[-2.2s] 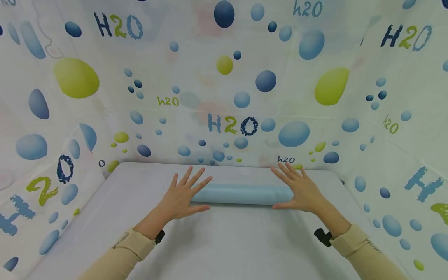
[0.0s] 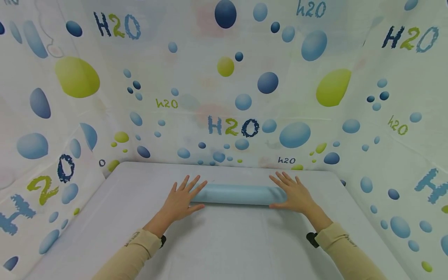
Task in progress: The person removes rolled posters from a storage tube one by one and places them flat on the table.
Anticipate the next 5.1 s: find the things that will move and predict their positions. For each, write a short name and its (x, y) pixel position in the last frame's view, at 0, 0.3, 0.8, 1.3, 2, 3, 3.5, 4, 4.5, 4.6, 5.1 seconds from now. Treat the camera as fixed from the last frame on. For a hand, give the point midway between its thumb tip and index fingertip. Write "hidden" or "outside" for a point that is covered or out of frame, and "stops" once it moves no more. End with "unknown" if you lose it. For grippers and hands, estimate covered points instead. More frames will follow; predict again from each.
light blue storage tube: (241, 194) (241, 194) (241, 194) (241, 194) (241, 194) (242, 195) (242, 197) (244, 199) (245, 202) stops
left hand: (199, 194) (199, 193) (197, 193) (195, 194) (194, 194) (193, 194) (193, 196) (194, 198) (195, 201) stops
right hand: (264, 192) (264, 192) (265, 192) (264, 194) (265, 196) (266, 197) (267, 199) (269, 201) (272, 204) stops

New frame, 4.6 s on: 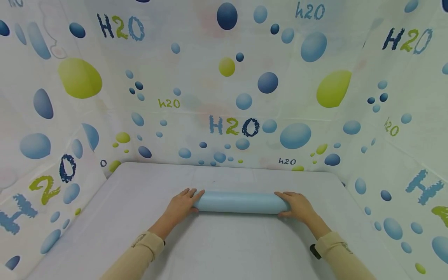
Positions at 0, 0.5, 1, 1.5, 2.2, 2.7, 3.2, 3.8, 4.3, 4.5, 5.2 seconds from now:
light blue storage tube: (245, 203) (247, 205) (248, 207) (250, 209) stops
left hand: (196, 201) (196, 204) (197, 206) (198, 209) stops
right hand: (272, 204) (273, 207) (274, 209) (276, 211) (278, 214) (278, 214) (271, 214) (254, 213) (242, 213) (239, 214) (237, 213)

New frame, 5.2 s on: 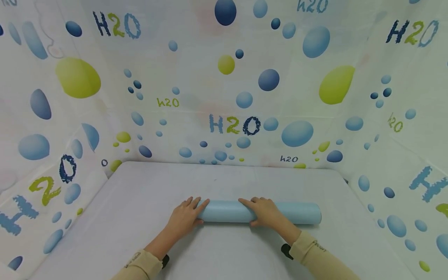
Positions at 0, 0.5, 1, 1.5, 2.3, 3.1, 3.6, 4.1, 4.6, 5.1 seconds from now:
left hand: (201, 211) (197, 206) (177, 194) (178, 201) (182, 206) (183, 207) (175, 206) (169, 206) (162, 206) (161, 206)

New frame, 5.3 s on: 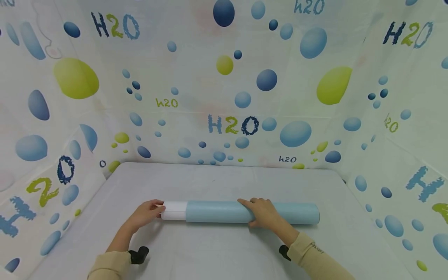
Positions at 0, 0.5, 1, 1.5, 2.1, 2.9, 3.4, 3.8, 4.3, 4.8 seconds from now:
light blue storage tube: (253, 212) (253, 212) (253, 212) (253, 212) (252, 212) (256, 211) (268, 213) (277, 214) (290, 215) (299, 216)
rolled white poster: (176, 211) (179, 211) (179, 211) (184, 212) (185, 211) (187, 209) (190, 209) stops
left hand: (160, 206) (165, 204) (177, 207) (181, 208) (180, 210) (177, 210) (175, 210) stops
right hand: (238, 213) (238, 213) (238, 213) (238, 213) (238, 213) (243, 212) (254, 213) (263, 214) (275, 215) (283, 216)

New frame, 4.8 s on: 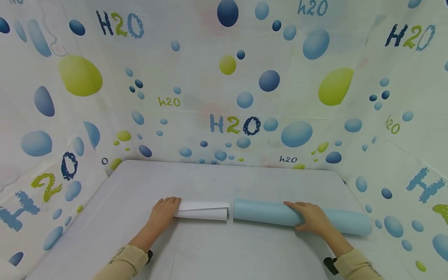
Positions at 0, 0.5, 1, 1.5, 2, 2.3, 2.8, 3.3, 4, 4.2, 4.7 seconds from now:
light blue storage tube: (301, 216) (303, 215) (306, 212) (310, 206) (313, 200) (316, 198) stops
right hand: (284, 216) (286, 213) (288, 208) (292, 201) (294, 194) (297, 192) (298, 191) (298, 191) (294, 190) (290, 188) (280, 189)

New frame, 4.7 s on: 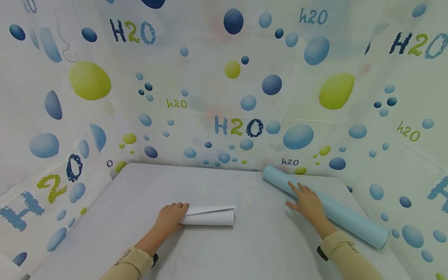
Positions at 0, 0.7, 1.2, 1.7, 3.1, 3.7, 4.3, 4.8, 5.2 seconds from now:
rolled white poster: (200, 215) (202, 216) (204, 217) (205, 217) (211, 223) (213, 227) (219, 232) (223, 234) (225, 236)
left hand: (180, 216) (182, 219) (183, 220) (185, 221) (194, 233) (199, 237) (209, 239) (216, 238) (218, 240)
right hand: (283, 193) (266, 196) (253, 198) (243, 202) (222, 219) (219, 222) (216, 222) stops

